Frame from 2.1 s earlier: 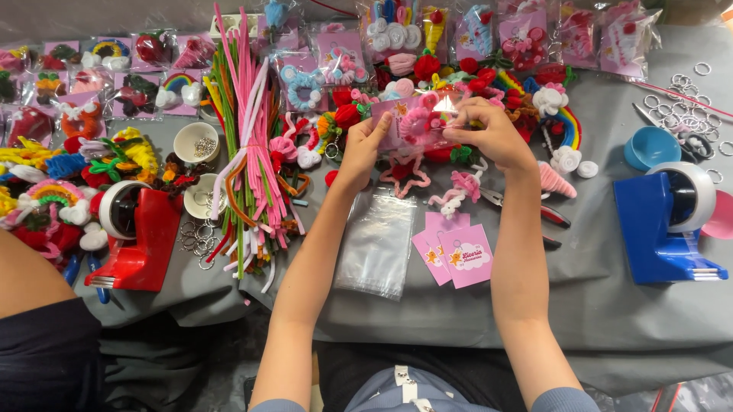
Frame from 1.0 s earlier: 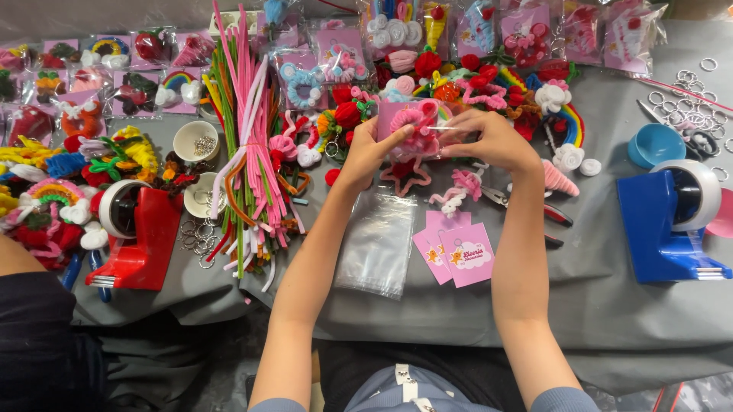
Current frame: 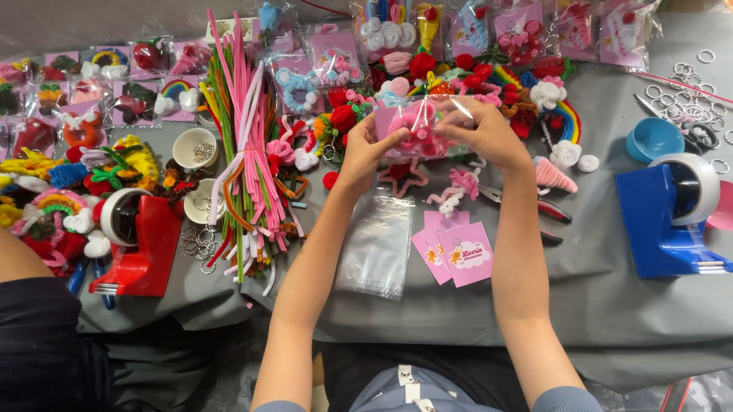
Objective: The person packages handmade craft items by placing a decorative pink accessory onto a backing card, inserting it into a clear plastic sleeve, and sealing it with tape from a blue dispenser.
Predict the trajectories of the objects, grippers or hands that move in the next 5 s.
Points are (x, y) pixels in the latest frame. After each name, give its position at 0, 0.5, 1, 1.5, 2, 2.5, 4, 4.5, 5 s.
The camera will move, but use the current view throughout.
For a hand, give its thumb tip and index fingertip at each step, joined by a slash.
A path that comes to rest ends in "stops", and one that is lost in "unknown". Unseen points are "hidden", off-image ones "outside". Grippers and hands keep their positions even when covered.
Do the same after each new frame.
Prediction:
left hand: (411, 130)/(399, 112) (405, 122)/(392, 103) (403, 122)/(390, 102) (402, 121)/(388, 100) (400, 121)/(390, 103) (404, 120)/(393, 104) (393, 119)/(392, 105) (403, 126)/(388, 104) (407, 123)/(391, 104)
right hand: (432, 134)/(435, 134) (452, 104)/(431, 115) (459, 100)/(423, 119) (438, 113)/(439, 122) (432, 115)/(420, 118) (434, 108)/(419, 111) (434, 111)/(417, 118) (429, 117)/(417, 108) (423, 119)/(411, 121)

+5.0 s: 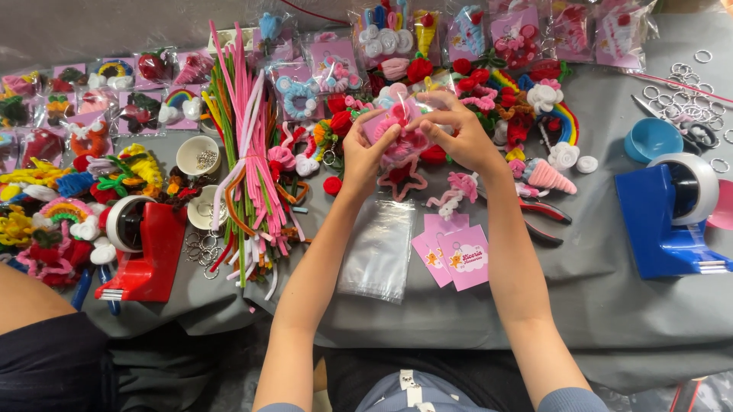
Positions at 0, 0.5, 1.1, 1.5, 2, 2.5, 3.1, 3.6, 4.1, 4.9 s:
clear sleeve with pink pipe-cleaner accessory and card: (396, 129) (399, 124) (410, 137) (411, 138) (407, 135) (388, 132) (394, 133) (403, 136) stops
left hand: (403, 128)/(387, 110) (395, 120)/(388, 111) (392, 120)/(399, 115) (388, 117)/(399, 112) (378, 115)/(385, 106) (355, 112)/(365, 103) (366, 111)/(376, 104) (376, 116)/(370, 96) (374, 111)/(377, 98) (376, 113)/(376, 110)
right hand: (418, 124)/(407, 126) (440, 102)/(449, 115) (446, 100)/(458, 73) (434, 106)/(437, 93) (433, 101)/(444, 87) (415, 134)/(416, 105) (423, 103)/(430, 85) (431, 102)/(437, 90) (427, 102)/(429, 89) (431, 103)/(430, 99)

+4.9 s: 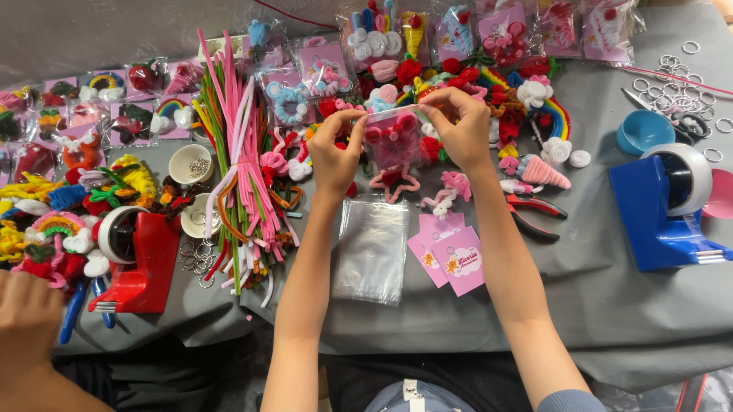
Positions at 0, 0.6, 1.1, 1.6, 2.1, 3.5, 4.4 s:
clear sleeve with pink pipe-cleaner accessory and card: (393, 136) (392, 123) (409, 117) (410, 119) (409, 117) (416, 120) (409, 118)
left hand: (365, 117)/(365, 114) (357, 117)/(361, 112) (377, 126)/(371, 119) (401, 141)/(384, 120) (410, 153)/(383, 117) (405, 155)/(381, 106) (398, 150)/(374, 103)
right hand: (419, 105)/(419, 101) (428, 101)/(425, 101) (411, 135)/(406, 135) (402, 155)/(404, 156) (451, 102)/(435, 113) (716, 239)/(712, 240) outside/(723, 282)

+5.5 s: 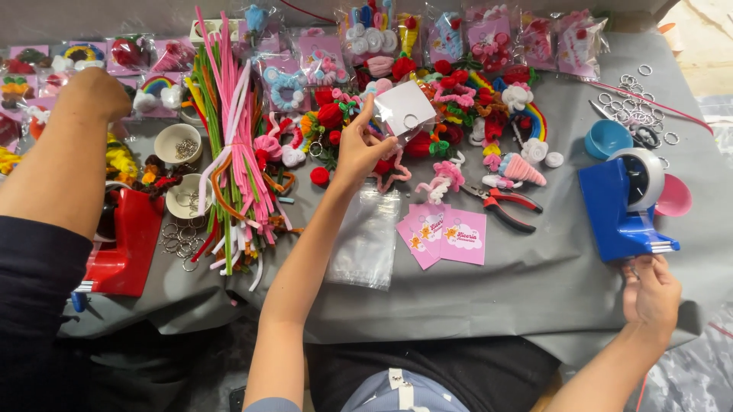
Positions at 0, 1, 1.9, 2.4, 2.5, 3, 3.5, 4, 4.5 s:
left hand: (395, 140)/(371, 94) (401, 148)/(382, 94) (400, 147)/(384, 91) (401, 146)/(385, 91) (402, 147)/(386, 90) (401, 147)/(385, 90) (399, 146)/(386, 92) (396, 126)/(370, 84) (408, 138)/(401, 120)
right hand: (641, 253)/(636, 261) (451, 162)/(442, 162) (401, 125)/(395, 84) (392, 129)/(398, 87) (394, 128)/(406, 85) (407, 123)/(425, 85) (429, 113)/(454, 77) (414, 124)/(410, 115) (432, 109)/(435, 98)

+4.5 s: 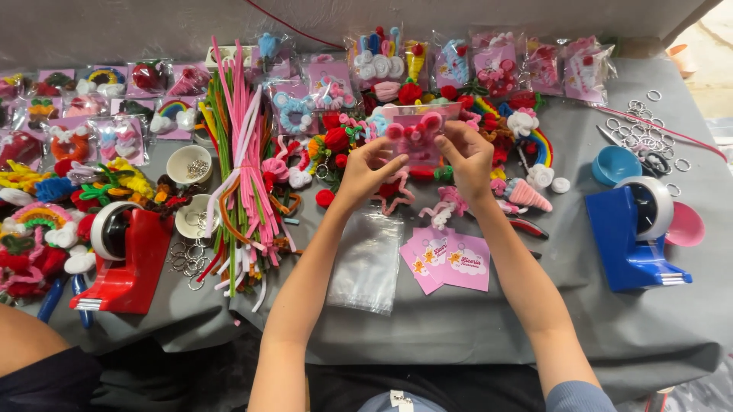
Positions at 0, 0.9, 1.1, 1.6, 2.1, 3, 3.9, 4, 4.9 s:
clear sleeve with pink pipe-cleaner accessory and card: (419, 133) (566, 65) (559, 70) (554, 71) (548, 77) stops
clear plastic sleeve: (366, 262) (366, 262) (366, 262) (366, 262) (366, 262) (366, 262) (366, 262) (366, 262) (354, 249)
left hand: (410, 161)/(404, 144) (362, 245)/(352, 222) (352, 271)/(340, 251) (367, 281)/(349, 255) (378, 278)/(349, 246) (370, 271)/(346, 244) (368, 270)/(356, 253) (366, 271)/(354, 255) (321, 239)/(314, 236)
right hand: (435, 134)/(438, 124) (584, 72)/(608, 55) (564, 70)/(571, 64) (581, 72)/(581, 63) (528, 167)/(544, 156) (485, 228)/(481, 227) stops

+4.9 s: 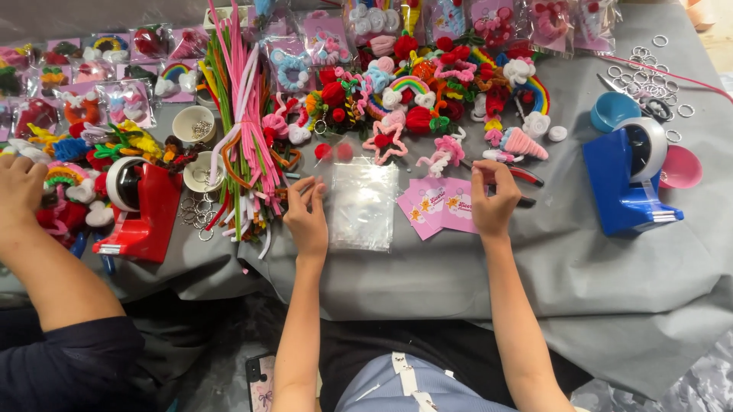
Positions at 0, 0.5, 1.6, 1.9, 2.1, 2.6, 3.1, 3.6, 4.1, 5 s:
pink printed backing card: (462, 205) (462, 205) (462, 215) (468, 218) (469, 216) (465, 76) (462, 70) (421, 93) (405, 106) (391, 113)
clear plastic sleeve: (353, 192) (347, 186) (361, 108) (363, 103) (370, 103) (386, 112) (388, 112) (382, 114) stops
left hand: (321, 184)/(315, 181) (301, 190)/(301, 191) (356, 96)/(351, 79) (353, 92)/(334, 66) (366, 103)/(342, 69) (376, 113)/(356, 77) (377, 114)/(360, 79) stops
right hand: (480, 167)/(474, 166) (472, 170)/(469, 169) (451, 217)/(455, 180) (454, 219)/(464, 177) (462, 205)/(456, 198) (485, 72)/(481, 63) (481, 65)/(478, 53) (436, 79)/(426, 69) (412, 94)/(404, 83) (417, 90)/(408, 91)

